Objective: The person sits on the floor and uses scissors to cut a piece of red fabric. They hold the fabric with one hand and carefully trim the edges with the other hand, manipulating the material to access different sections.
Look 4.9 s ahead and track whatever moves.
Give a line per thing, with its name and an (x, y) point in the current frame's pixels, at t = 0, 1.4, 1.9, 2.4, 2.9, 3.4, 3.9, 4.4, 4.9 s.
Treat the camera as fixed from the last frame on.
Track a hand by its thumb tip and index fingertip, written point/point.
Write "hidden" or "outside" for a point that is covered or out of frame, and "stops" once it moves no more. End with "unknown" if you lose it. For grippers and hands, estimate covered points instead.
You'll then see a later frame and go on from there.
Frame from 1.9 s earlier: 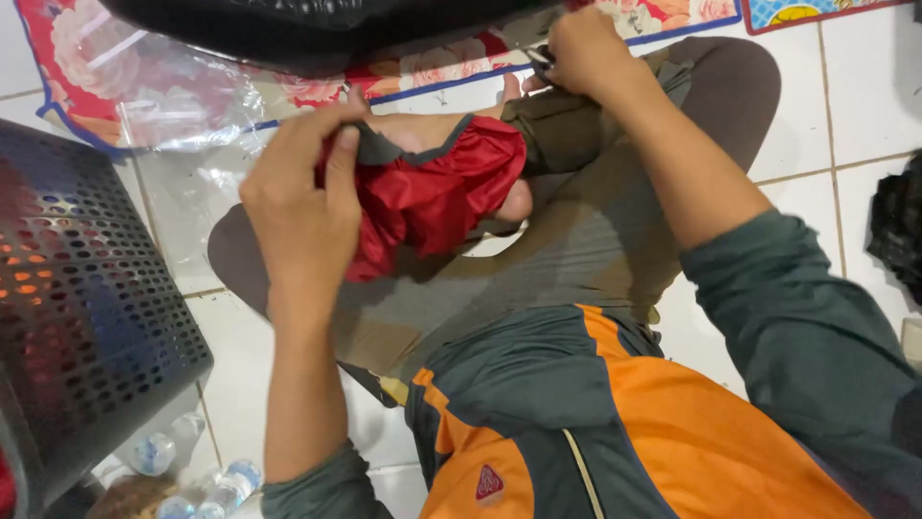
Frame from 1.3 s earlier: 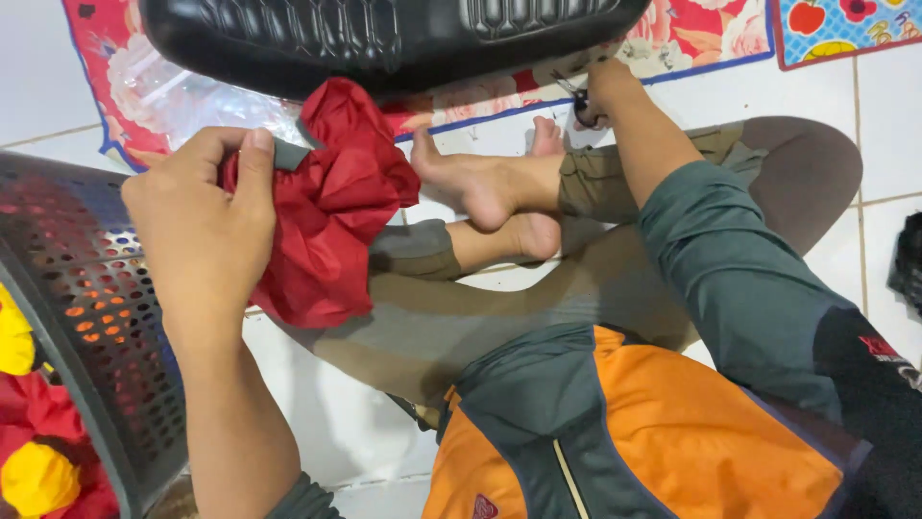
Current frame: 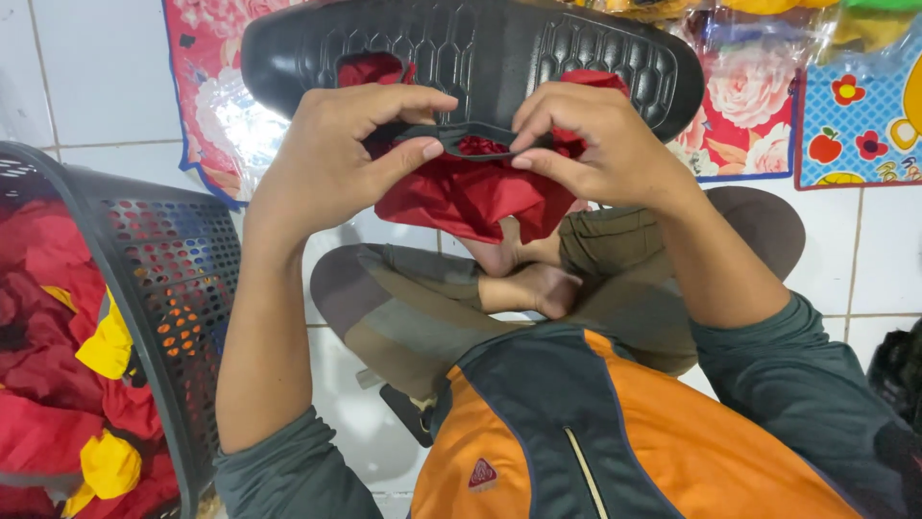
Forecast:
red fabric cover with gray trim: (473, 180) (479, 227) (491, 231) (488, 223) (483, 200) (490, 220) (496, 240) (495, 205) (459, 201)
left hand: (431, 151)/(443, 103) (456, 195)/(471, 138) (470, 216)/(482, 149) (464, 203)/(469, 136) (463, 186)/(476, 134) (475, 194)/(487, 164) (496, 217)/(491, 182) (473, 217)/(467, 184) (421, 222)/(400, 200)
right hand: (522, 165)/(525, 152) (516, 182)/(512, 152) (514, 175)/(519, 147) (515, 172)/(520, 146) (510, 178)/(515, 153) (513, 186)/(527, 143) (504, 189)/(520, 164) (516, 199)/(536, 173) (593, 160)/(598, 146)

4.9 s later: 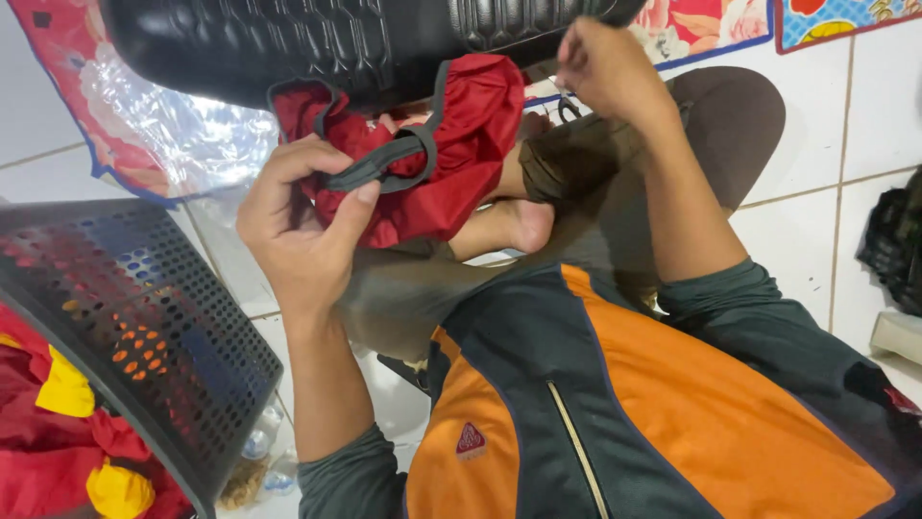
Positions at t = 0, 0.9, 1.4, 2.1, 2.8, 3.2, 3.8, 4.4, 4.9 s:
red fabric cover with gray trim: (411, 159) (396, 162) (422, 195) (423, 203) (390, 218) (375, 234) (377, 223) (411, 175) (398, 176)
black-handled scissors: (565, 104) (574, 106) (527, 149) (496, 191) (490, 197) (483, 203) (478, 202) (555, 107) (563, 115)
left hand: (371, 190)/(340, 168) (386, 169)/(372, 153) (412, 196)/(398, 173) (437, 225)/(428, 195) (421, 231)/(416, 204) (406, 239)/(407, 212) (398, 239)/(403, 211) (375, 205)/(363, 175) (373, 172)/(349, 122)
right hand: (565, 79)/(569, 62) (598, 97)/(611, 95) (545, 201)/(571, 102) (529, 215)/(572, 139) (529, 218)/(558, 147) (520, 223)/(536, 171) (516, 215)/(528, 177) (578, 142)/(588, 94) (585, 111)/(582, 110)

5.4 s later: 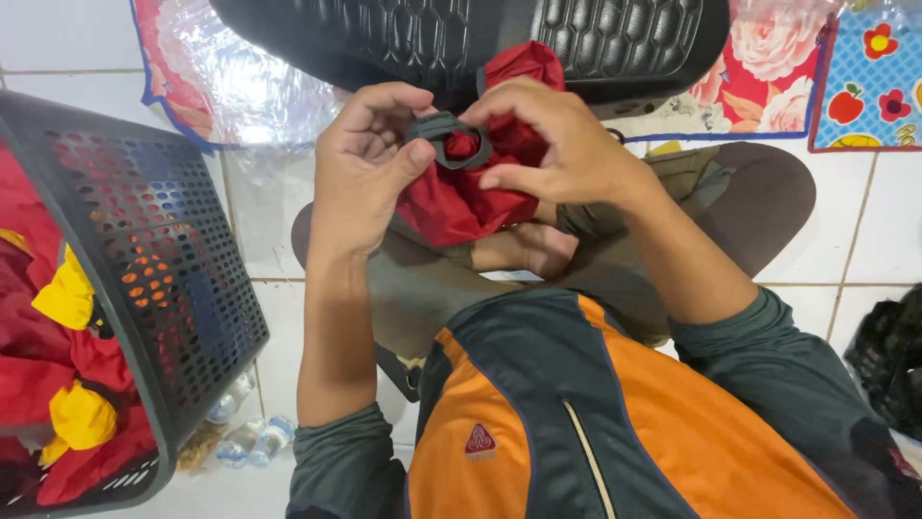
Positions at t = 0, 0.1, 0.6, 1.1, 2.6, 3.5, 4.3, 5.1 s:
red fabric cover with gray trim: (468, 166) (463, 174) (496, 165) (493, 153) (477, 129) (452, 120) (442, 132) (449, 178)
left hand: (435, 153)/(419, 99) (441, 152)/(419, 99) (446, 180)/(467, 128) (440, 172)/(450, 130) (438, 143)/(435, 106) (452, 153)/(448, 130) (443, 156)/(444, 138) (480, 175)/(469, 143)
right hand: (484, 187)/(475, 123) (481, 166)/(482, 130) (529, 73)/(519, 45) (506, 85)/(497, 58) (509, 65)/(495, 48) (528, 128)/(543, 98) (514, 197)/(516, 186) (496, 159)/(502, 155)

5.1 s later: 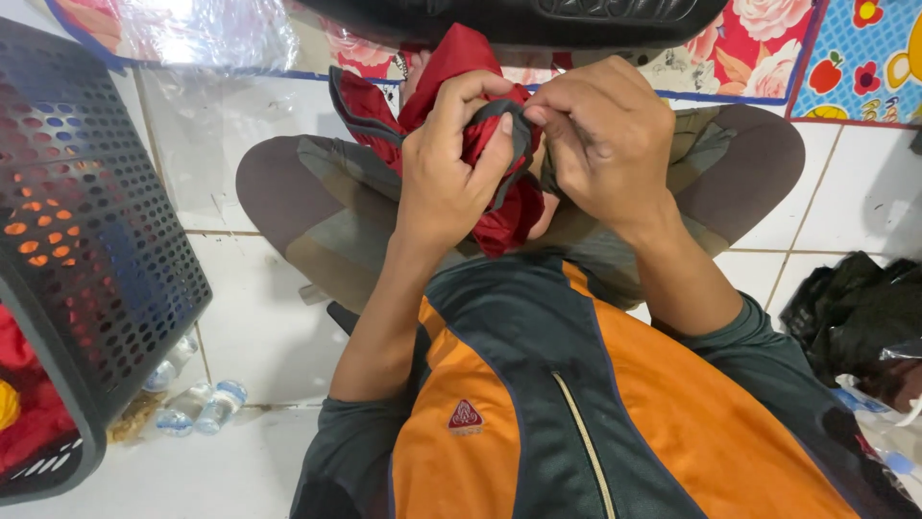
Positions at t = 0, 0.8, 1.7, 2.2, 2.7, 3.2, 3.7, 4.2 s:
red fabric cover with gray trim: (468, 130) (493, 166) (503, 114) (474, 86) (489, 119) (475, 110) (482, 115) (468, 115)
black-handled scissors: hidden hidden hidden (614, 88) (574, 137) (564, 140) (559, 139) (553, 135)
left hand: (505, 129)/(499, 86) (506, 149)/(504, 129) (487, 128)/(479, 91) (465, 109)/(461, 98) (505, 132)/(496, 116) (522, 144)/(507, 110) (521, 146)/(511, 111) (511, 144)/(498, 115)
right hand: (527, 109)/(536, 105) (560, 76)/(557, 83) (605, 85)/(606, 85) (654, 85)/(648, 73) (595, 188)/(613, 128) (584, 192)/(609, 138) (578, 188)/(606, 135) (573, 172)/(606, 137)

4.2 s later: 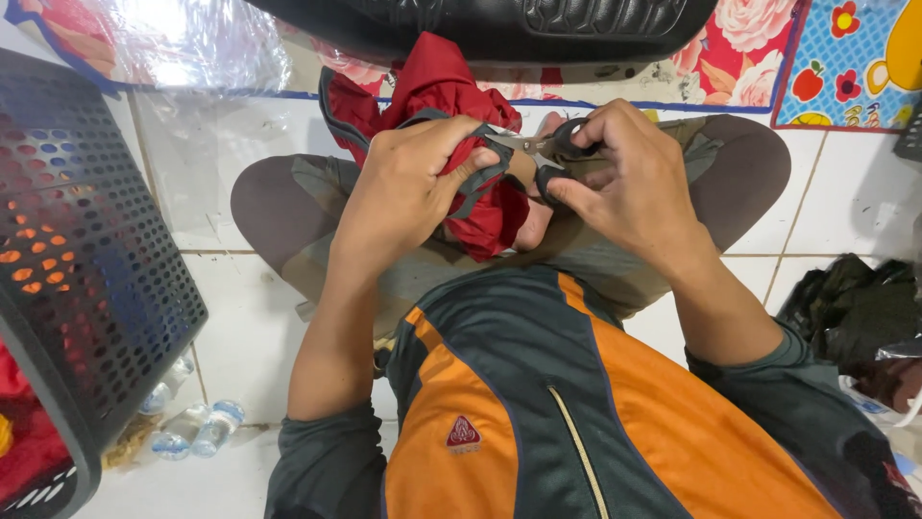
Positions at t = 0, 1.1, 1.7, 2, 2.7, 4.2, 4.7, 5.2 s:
red fabric cover with gray trim: (449, 133) (464, 116) (456, 159) (471, 128) (463, 149) (472, 137) (457, 129) (447, 122)
black-handled scissors: (536, 148) (561, 146) (558, 127) (603, 122) (541, 121) (592, 83) (563, 177) (540, 173)
left hand: (492, 160)/(478, 132) (485, 156)/(490, 140) (499, 189)/(493, 165) (486, 171)/(486, 142) (508, 180)/(500, 146) (495, 163)/(480, 142) (476, 159)/(459, 136) (481, 159)/(474, 137)
right hand: (556, 184)/(585, 149) (536, 189)/(579, 130) (568, 159)/(603, 93) (583, 159)/(627, 99) (556, 155)/(596, 89) (574, 116)/(611, 55) (556, 222)/(591, 175) (538, 211)/(572, 165)

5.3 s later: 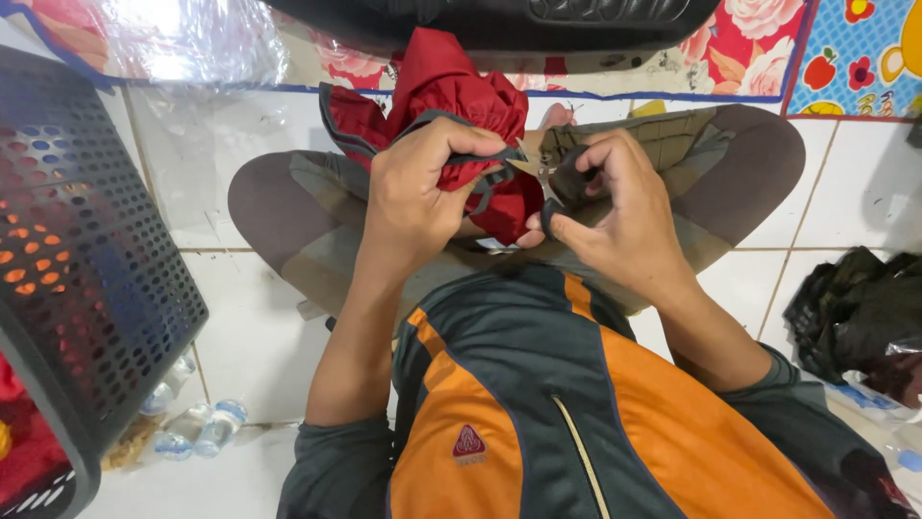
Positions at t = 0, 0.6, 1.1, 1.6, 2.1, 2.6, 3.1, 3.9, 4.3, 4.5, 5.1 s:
red fabric cover with gray trim: (454, 127) (455, 127) (491, 127) (481, 116) (458, 125) (458, 131) (451, 135) (486, 126) (486, 128) (487, 124) (472, 140)
black-handled scissors: (549, 174) (544, 171) (561, 162) (542, 157) (534, 159) (536, 157) (531, 167) (543, 153) (539, 150) (533, 153) (547, 144)
left hand: (490, 173)/(485, 151) (484, 165)/(484, 141) (486, 164)/(474, 141) (489, 153)/(472, 133) (491, 135)/(481, 122) (486, 136)/(476, 123) (482, 151)/(473, 132) (465, 140)/(461, 121) (471, 144)/(449, 122) (476, 150)/(459, 122) (476, 154)/(460, 125)
right hand: (549, 217)/(583, 171) (564, 207)/(590, 177) (536, 214)/(597, 162) (548, 202)/(585, 150) (531, 197)/(575, 167) (532, 187)/(579, 168) (540, 203)/(581, 179) (524, 184)/(572, 148) (533, 192)/(580, 147) (532, 194)/(577, 148) (557, 179)/(593, 162)

